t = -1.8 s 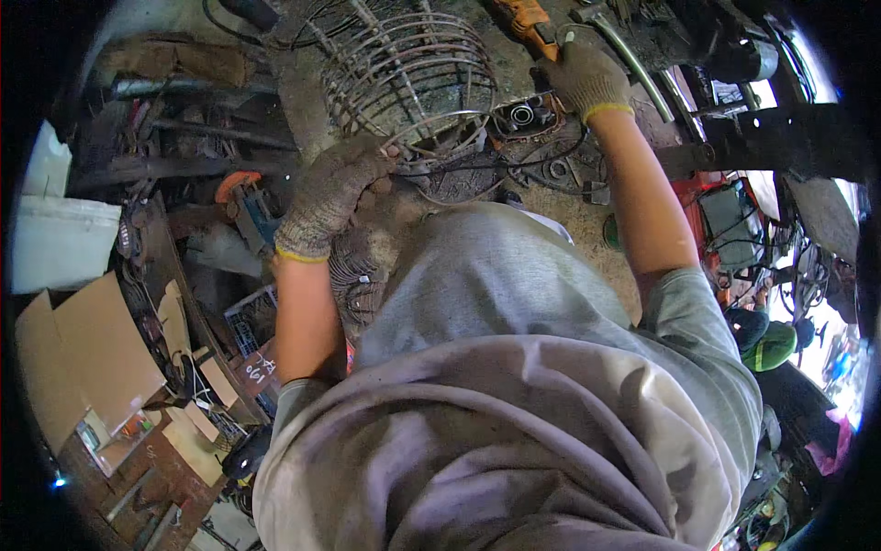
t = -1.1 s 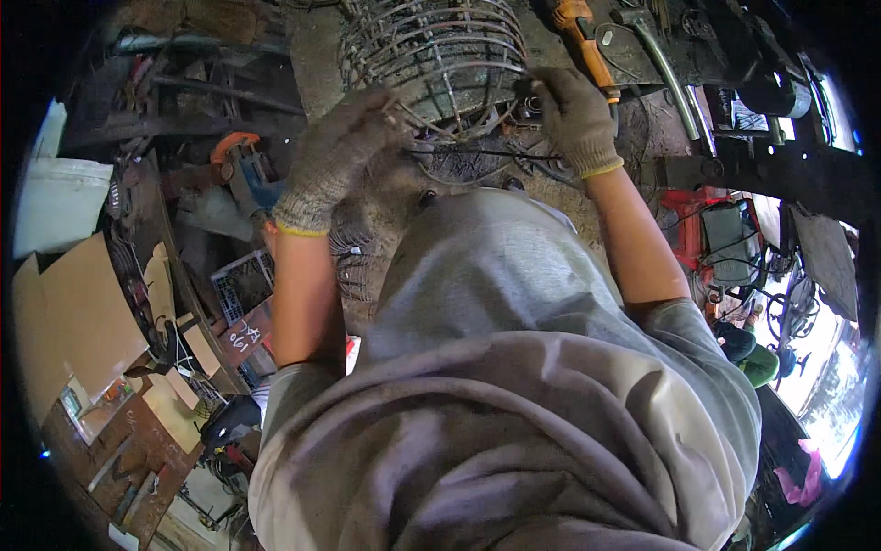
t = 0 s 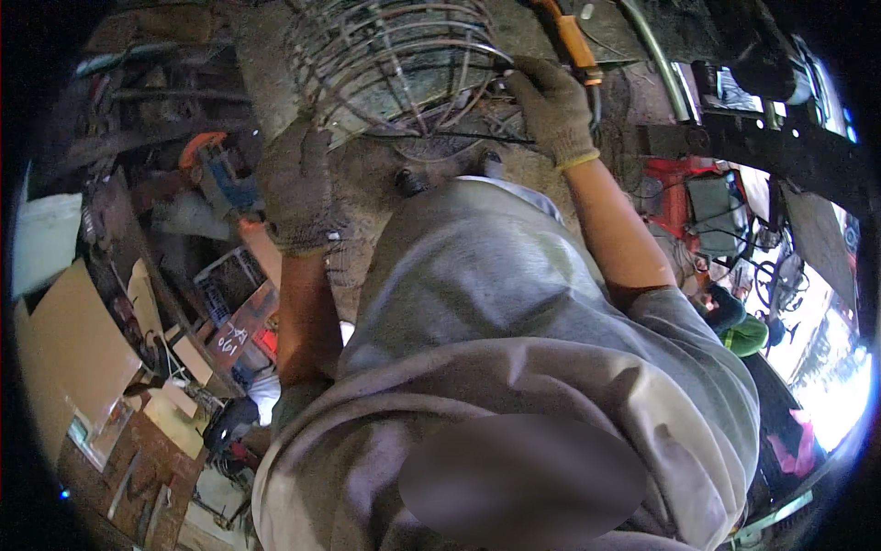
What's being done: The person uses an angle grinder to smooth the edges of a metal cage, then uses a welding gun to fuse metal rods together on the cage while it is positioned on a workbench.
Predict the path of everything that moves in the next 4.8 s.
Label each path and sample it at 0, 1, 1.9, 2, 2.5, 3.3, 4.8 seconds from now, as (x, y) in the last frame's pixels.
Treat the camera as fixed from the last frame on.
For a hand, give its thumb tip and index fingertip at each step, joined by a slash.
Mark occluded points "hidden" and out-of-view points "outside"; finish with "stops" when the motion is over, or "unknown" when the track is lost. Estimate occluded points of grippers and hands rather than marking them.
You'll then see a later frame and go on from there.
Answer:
orange angle grinder: (570, 33) (570, 33) (570, 33) (570, 33) (570, 33) (570, 33) outside
curved metal rod: (405, 48) (407, 52) (404, 53) (405, 52) (403, 53) (494, 82) hidden
left hand: (320, 134)/(306, 117) (326, 136)/(314, 123) (321, 137)/(313, 128) (318, 141)/(312, 125) (318, 147)/(312, 124) (443, 101)/(451, 63) (579, 111)/(528, 71)
right hand: (514, 76)/(515, 65) (515, 76)/(519, 64) (511, 75)/(512, 66) (512, 75)/(514, 67) (517, 72)/(520, 62) (550, 92)/(547, 62) (563, 144)/(586, 109)

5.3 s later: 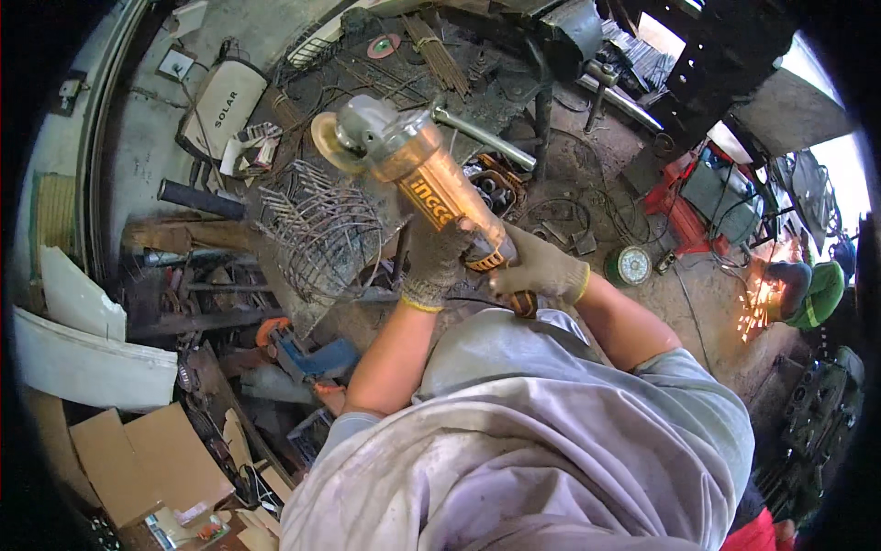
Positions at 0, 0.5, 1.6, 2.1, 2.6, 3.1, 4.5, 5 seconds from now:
orange angle grinder: (432, 186) (437, 181) (490, 193) (519, 236) (515, 242) (508, 248) (502, 245) (500, 243)
curved metal rod: hidden hidden hidden (376, 259) (394, 237) stops
left hand: (466, 224)/(453, 194) (462, 214)/(452, 190) (513, 239)/(496, 202) (425, 206)/(425, 199) (417, 203)/(417, 193) stops
right hand: (490, 286)/(472, 234) (489, 273)/(479, 217) (472, 205)/(496, 150) (502, 236)/(521, 192) (496, 245)/(523, 205) (485, 247)/(512, 209) (483, 244)/(511, 213) (479, 242)/(509, 213)

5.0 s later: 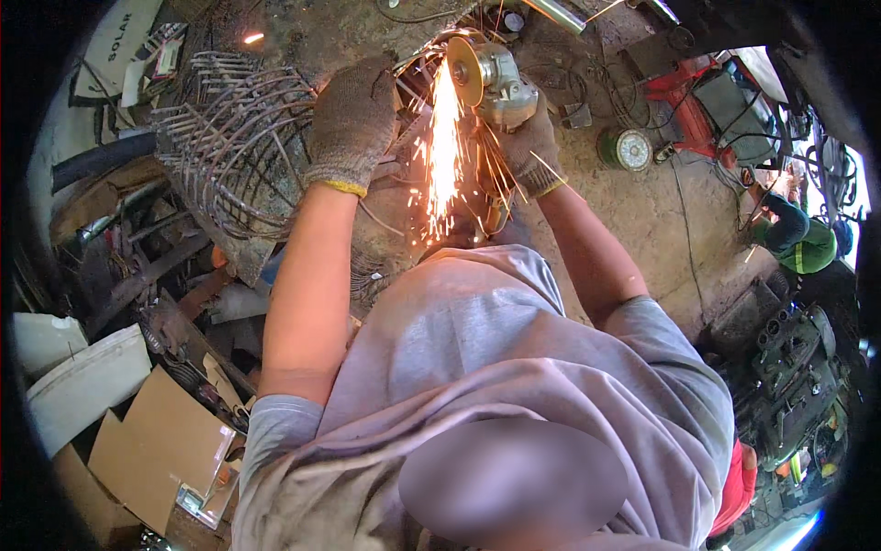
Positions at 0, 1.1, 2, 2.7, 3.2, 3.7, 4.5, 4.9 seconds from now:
orange angle grinder: (504, 127) (501, 127) (503, 125) (500, 129) (512, 129) (535, 125) (544, 125) (552, 129)
curved metal rod: (352, 127) (355, 129) (356, 130) (357, 131) (349, 130) (336, 62) (332, 92) (337, 101)
left hand: (389, 74)/(387, 60) (391, 74)/(388, 63) (392, 73)/(392, 64) (394, 75)/(391, 61) (385, 69)/(383, 62) (335, 40)/(317, 45) (388, 63)/(403, 50) (398, 57)/(427, 42)
right hand: (472, 124)/(512, 86) (470, 115)/(508, 86) (471, 122)/(508, 93) (469, 135)/(512, 94) (485, 122)/(519, 90) (509, 126)/(543, 88) (522, 118)/(556, 92) (529, 119)/(568, 93)

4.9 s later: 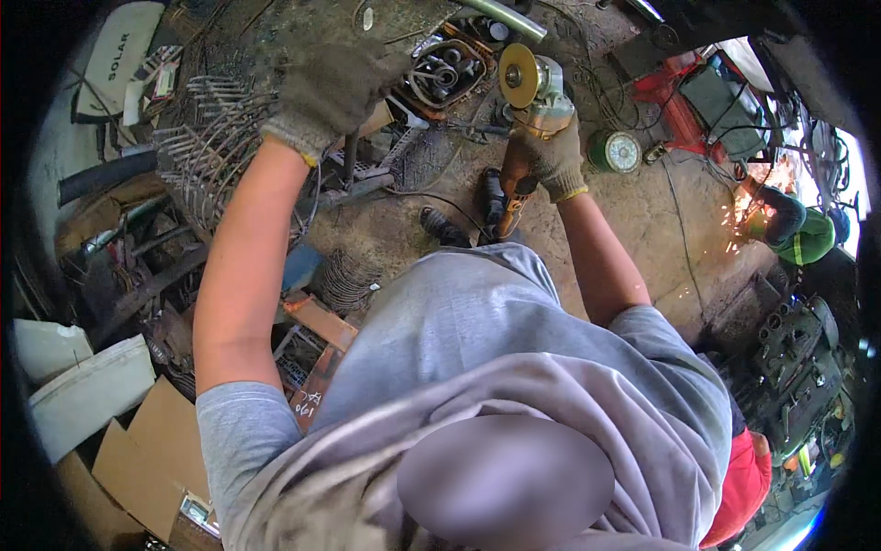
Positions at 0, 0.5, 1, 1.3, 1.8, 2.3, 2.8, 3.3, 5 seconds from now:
orange angle grinder: (534, 135) (525, 133) (511, 140) (513, 140) (513, 131) (510, 122) (515, 121) (514, 118) (507, 117)
curved metal rod: (325, 117) (341, 103) (358, 95) (365, 97) (360, 105) (360, 103) (358, 103) (360, 103) (356, 111)
left hand: (380, 74)/(406, 58) (380, 93)/(392, 71) (402, 78)/(401, 60) (392, 85)/(392, 66) (400, 85)/(406, 66) stops
right hand: (511, 126)/(549, 99) (499, 124)/(535, 94) (484, 134)/(518, 100) (488, 136)/(519, 94) (485, 131)/(511, 88) (484, 126)/(504, 79) (491, 121)/(517, 81) (482, 122)/(516, 75) (482, 128)/(504, 82)

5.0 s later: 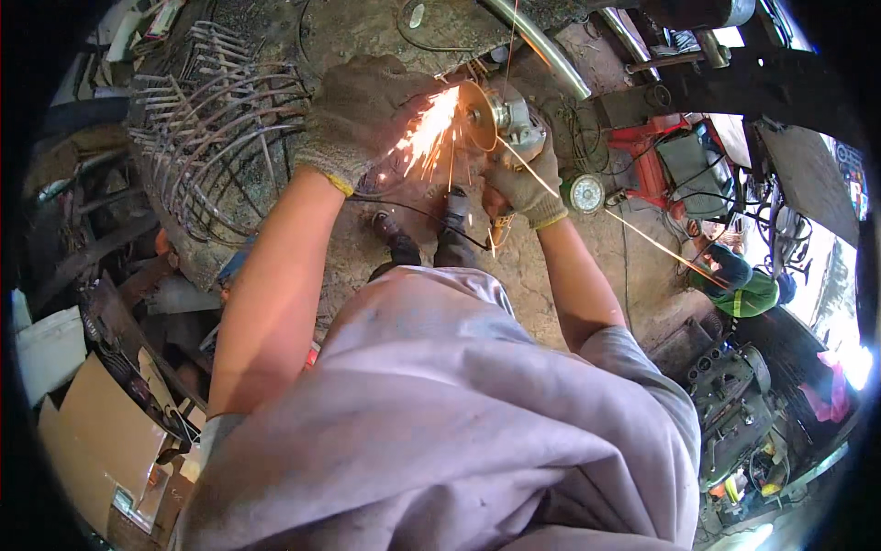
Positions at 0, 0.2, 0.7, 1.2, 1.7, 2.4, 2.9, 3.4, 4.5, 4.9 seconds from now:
orange angle grinder: (509, 154) (512, 149) (509, 152) (512, 147) (513, 151) (508, 150) (519, 170) (545, 163) (443, 68) (400, 41)
right hand: (485, 161)/(514, 117) (482, 156)/(520, 114) (483, 159)/(513, 120) (480, 158)/(521, 113) (501, 134)/(505, 114) (482, 158)/(513, 113) (500, 178)/(527, 138) (541, 166)/(572, 123) (443, 18)/outside (345, 43)/(400, 1)

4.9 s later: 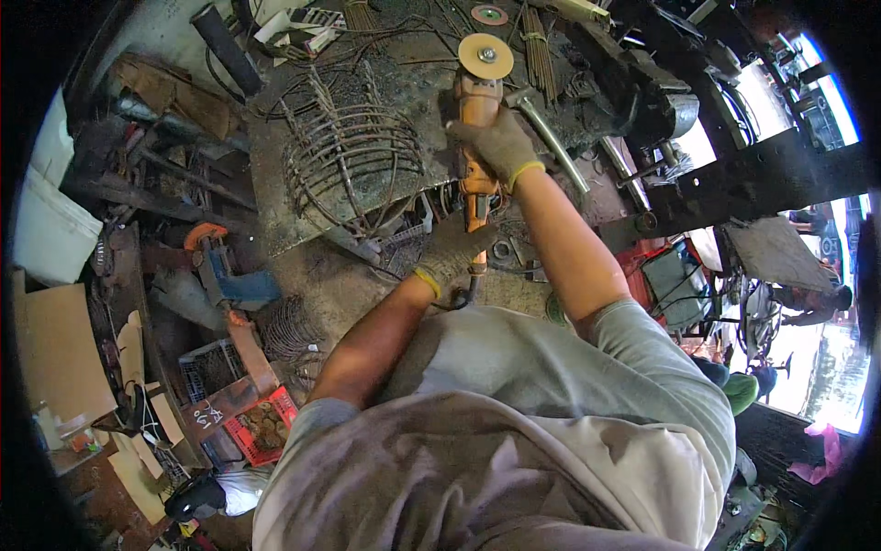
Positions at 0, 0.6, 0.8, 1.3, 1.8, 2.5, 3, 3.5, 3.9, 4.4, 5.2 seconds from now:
orange angle grinder: (479, 141) (457, 113) (452, 103) (456, 87) (468, 138) stops
curved metal rod: hidden hidden hidden hidden (280, 280) (351, 214) (359, 167) (358, 163) (361, 167) (366, 164) (360, 168)
left hand: (501, 230)/(484, 217) (393, 283)/(389, 277) (365, 305)/(361, 300) (292, 314)/(297, 295) (196, 260)/(181, 228) (290, 261)/(288, 244) (309, 218)/(300, 209) (298, 234)/(296, 220) (305, 237)/(305, 222) (299, 231)/(294, 221) (301, 230)/(295, 220)
right hand: (457, 126)/(489, 112) (422, 99)/(439, 89) (415, 92)/(433, 79) (433, 72)/(456, 71) (400, 204)/(373, 190) (418, 220)/(414, 215) (422, 174)/(420, 162) (438, 171)/(440, 160) (436, 173)/(439, 162) (500, 149)/(462, 146) (434, 177)/(433, 167)

